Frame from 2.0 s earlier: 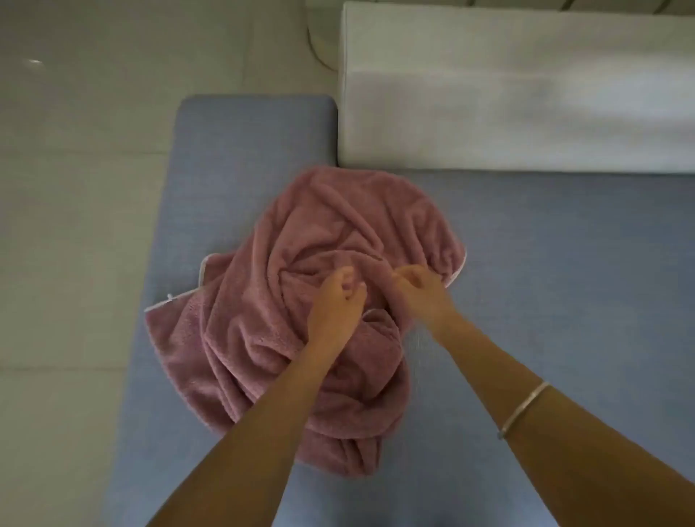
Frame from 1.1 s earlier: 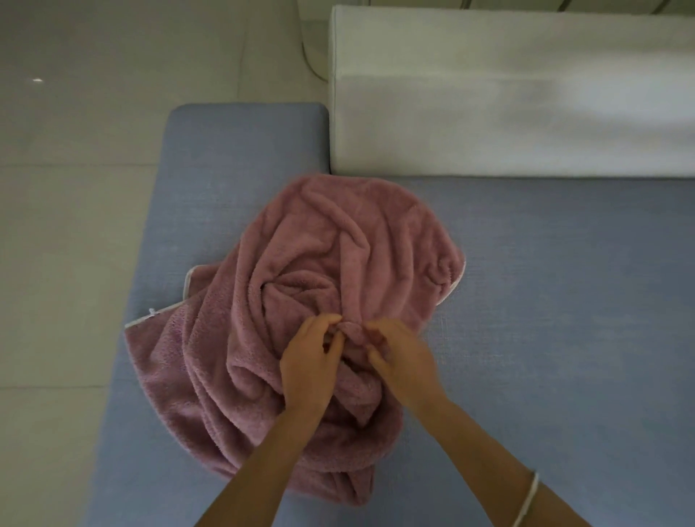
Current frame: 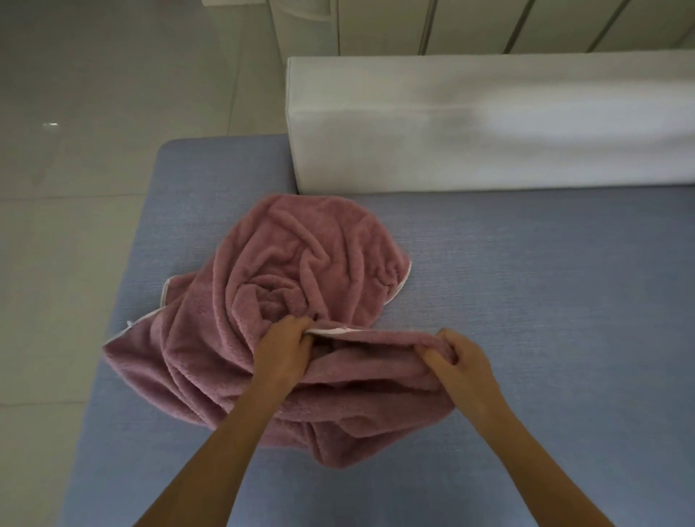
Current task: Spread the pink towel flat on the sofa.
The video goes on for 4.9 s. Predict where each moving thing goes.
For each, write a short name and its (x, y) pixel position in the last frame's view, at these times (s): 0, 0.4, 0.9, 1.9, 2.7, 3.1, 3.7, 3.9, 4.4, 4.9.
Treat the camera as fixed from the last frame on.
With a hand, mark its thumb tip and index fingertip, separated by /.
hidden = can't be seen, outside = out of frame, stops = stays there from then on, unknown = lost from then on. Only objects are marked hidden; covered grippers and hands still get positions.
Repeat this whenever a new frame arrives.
pink towel: (285, 326) (263, 332) (256, 343) (222, 340) (218, 335) (232, 325) (253, 315) (249, 311) (304, 336) (460, 370)
left hand: (306, 323)/(315, 319) (310, 322)/(318, 330) (127, 434)/(133, 433) (172, 420)/(183, 410) (192, 380)/(199, 380) (163, 348)/(153, 339) (276, 332)/(276, 332) (292, 291)/(289, 298) (430, 314)/(429, 317) outside
right hand: (415, 340)/(437, 358) (306, 400)/(283, 374) (279, 385)/(277, 346) (202, 421)/(207, 422) (260, 314)/(260, 302) (255, 290)/(260, 282) (327, 325)/(326, 327) (347, 281)/(337, 284) (482, 287)/(495, 290) outside

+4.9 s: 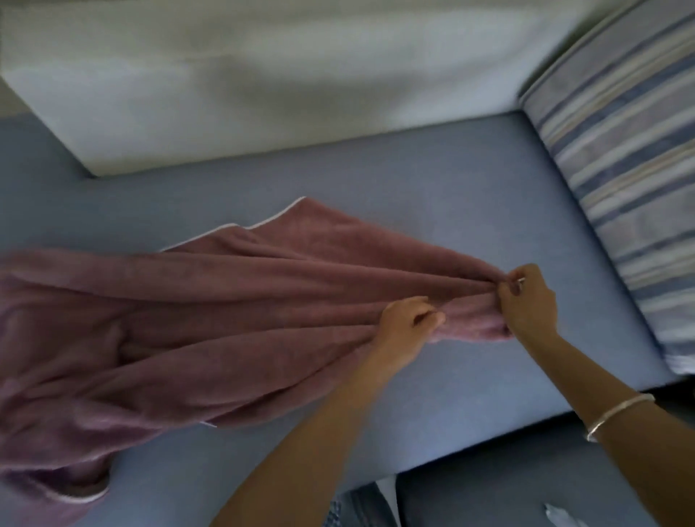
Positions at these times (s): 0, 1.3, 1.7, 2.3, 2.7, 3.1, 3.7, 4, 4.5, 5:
pink towel: (201, 337) (288, 301) (290, 298) (340, 215) (343, 246) (346, 247) (371, 227) (417, 236) (429, 241) (455, 244)
left hand: (447, 310)/(436, 326) (353, 226)/(351, 229) (305, 222)/(297, 214) (343, 92)/(343, 84) (376, 185)/(376, 171) (392, 222)/(390, 213) (473, 223)/(474, 222) (498, 207)/(508, 206) (496, 216)/(500, 214) (528, 183)/(541, 171)
right hand: (505, 282)/(509, 279) (417, 260)/(422, 268) (361, 233)/(362, 228) (447, 105)/(464, 103) (433, 193)/(439, 176) (458, 248)/(470, 243) (486, 275)/(495, 269) (552, 273)/(565, 281) (554, 302)/(550, 306) (593, 297)/(602, 316)

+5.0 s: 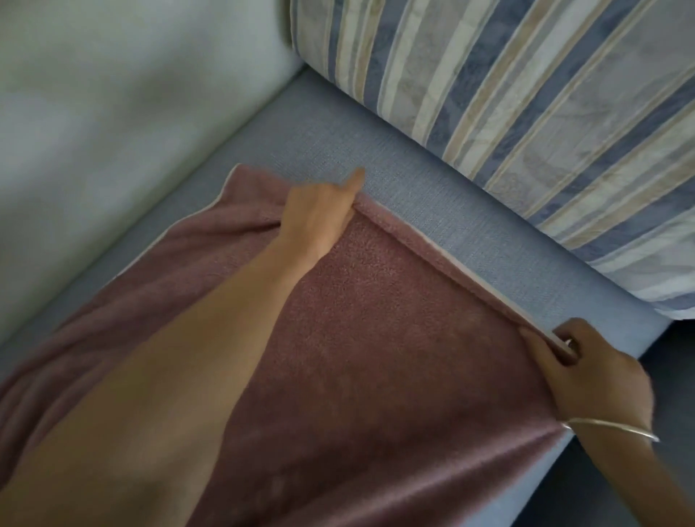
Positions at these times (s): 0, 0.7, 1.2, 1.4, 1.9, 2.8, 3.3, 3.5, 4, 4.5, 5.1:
pink towel: (288, 369) (272, 366) (253, 347) (245, 355) (253, 299) (272, 272) (255, 311) (258, 338) (267, 350) (351, 363) (410, 352)
left hand: (348, 192)/(357, 161) (234, 196)/(218, 192) (224, 203)/(221, 204) (231, 213)/(227, 201) (249, 154)/(205, 113) (250, 145)/(232, 134) (266, 243)/(265, 233) (268, 248)/(263, 217) (419, 283)/(443, 252) (514, 259)/(504, 245) (505, 249)/(498, 223)
right hand: (520, 330)/(545, 355) (315, 191)/(325, 192) (261, 186)/(262, 190) (250, 226)/(258, 222) (302, 65)/(304, 36) (271, 158)/(281, 123) (285, 170)/(288, 141) (339, 240)/(344, 215) (501, 353)/(512, 357) (617, 325)/(628, 338) (635, 343)/(669, 370)

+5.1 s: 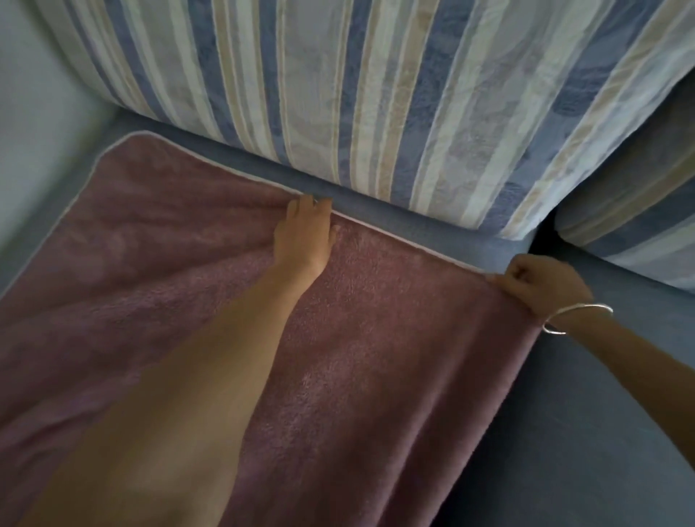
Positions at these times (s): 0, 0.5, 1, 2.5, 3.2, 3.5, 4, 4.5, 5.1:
pink towel: (261, 353) (206, 370) (171, 363) (139, 346) (72, 436) (40, 454) (45, 463) outside outside
left hand: (335, 220)/(326, 197) (217, 241)/(209, 221) (45, 252)/(18, 257) (51, 256)/(25, 233) outside outside outside outside outside
right hand: (484, 274)/(512, 290) (310, 246)/(302, 223) (153, 201)/(148, 181) (106, 192)/(111, 157) outside outside outside outside outside

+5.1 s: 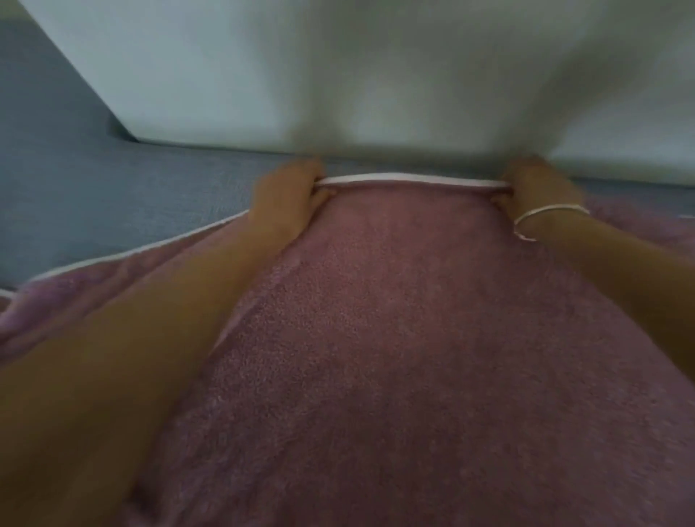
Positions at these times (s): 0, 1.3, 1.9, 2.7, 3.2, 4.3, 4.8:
pink towel: (369, 364) (215, 359) (160, 325) (119, 364) (22, 333) (12, 300) outside
left hand: (333, 183)/(318, 180) (154, 183)/(147, 176) (34, 172)/(24, 167) outside outside outside outside
right hand: (494, 196)/(503, 179) (243, 175)/(254, 157) (115, 153)/(138, 151) (59, 229)/(63, 186) outside outside outside

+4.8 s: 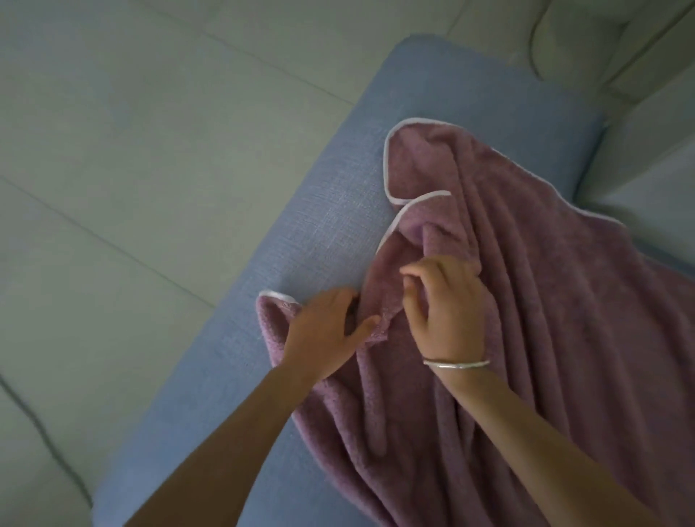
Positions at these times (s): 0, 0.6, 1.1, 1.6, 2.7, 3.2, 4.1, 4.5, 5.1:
pink towel: (510, 353) (465, 384) (473, 422) (467, 404) (384, 381) (369, 387) (360, 428) (416, 498) outside
left hand: (378, 311)/(359, 299) (263, 389)/(251, 384) (193, 393)/(180, 413) (169, 428)/(162, 436) (155, 422)/(153, 438) (166, 469)/(142, 489) (123, 515)/(130, 518) outside outside
right hand: (408, 277)/(403, 271) (309, 409)/(321, 385) (315, 425)/(334, 431) (291, 431)/(297, 416) (291, 254)/(283, 235) (219, 389)/(201, 364) outside/(227, 511) outside outside

